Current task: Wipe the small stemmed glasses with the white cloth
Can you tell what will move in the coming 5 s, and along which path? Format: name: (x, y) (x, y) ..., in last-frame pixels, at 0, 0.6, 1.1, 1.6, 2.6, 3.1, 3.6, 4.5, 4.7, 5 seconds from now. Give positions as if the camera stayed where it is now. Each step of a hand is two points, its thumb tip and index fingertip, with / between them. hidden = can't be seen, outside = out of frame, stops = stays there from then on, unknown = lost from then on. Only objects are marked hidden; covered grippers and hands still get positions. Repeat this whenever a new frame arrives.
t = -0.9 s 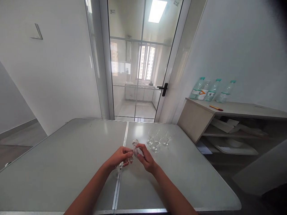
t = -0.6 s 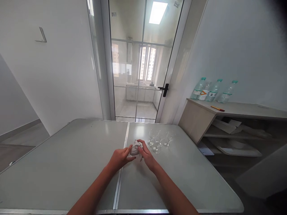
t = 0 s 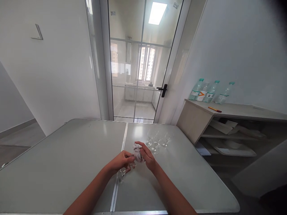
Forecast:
small clear stemmed glass: (128, 164) (133, 156) (131, 163) (134, 155) (130, 152) (127, 155) (131, 150) (132, 155) (130, 149) (126, 155)
white cloth: (138, 152) (138, 150) (140, 154) (141, 149) (130, 146) (134, 143) (135, 151) (137, 150) (134, 153) (130, 156)
left hand: (135, 157)/(133, 165) (136, 160)/(134, 151) (133, 150)/(134, 162) (137, 159)/(133, 148) (133, 154)/(132, 154) (125, 145)/(126, 151) (133, 155)/(131, 157) (133, 151)/(132, 143) (130, 149)/(129, 141) (127, 148)/(129, 142)
right hand: (141, 148)/(135, 143) (141, 144)/(137, 142) (142, 146)/(137, 143) (144, 141)/(141, 141) (133, 150)/(128, 146) (132, 152)/(128, 143) (139, 145)/(135, 147) (136, 148)/(133, 149) unknown

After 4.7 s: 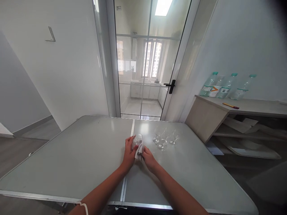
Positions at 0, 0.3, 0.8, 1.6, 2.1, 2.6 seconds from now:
small clear stemmed glass: (137, 145) (134, 150) (135, 147) (138, 149) (133, 144) (137, 148)
white cloth: (142, 149) (138, 152) (138, 152) (144, 153) (144, 149) (140, 159)
left hand: (138, 145)/(137, 137) (134, 143)/(136, 138) (134, 144)/(134, 136) (139, 154)/(137, 141) (136, 146)/(131, 136) (142, 149)/(137, 140)

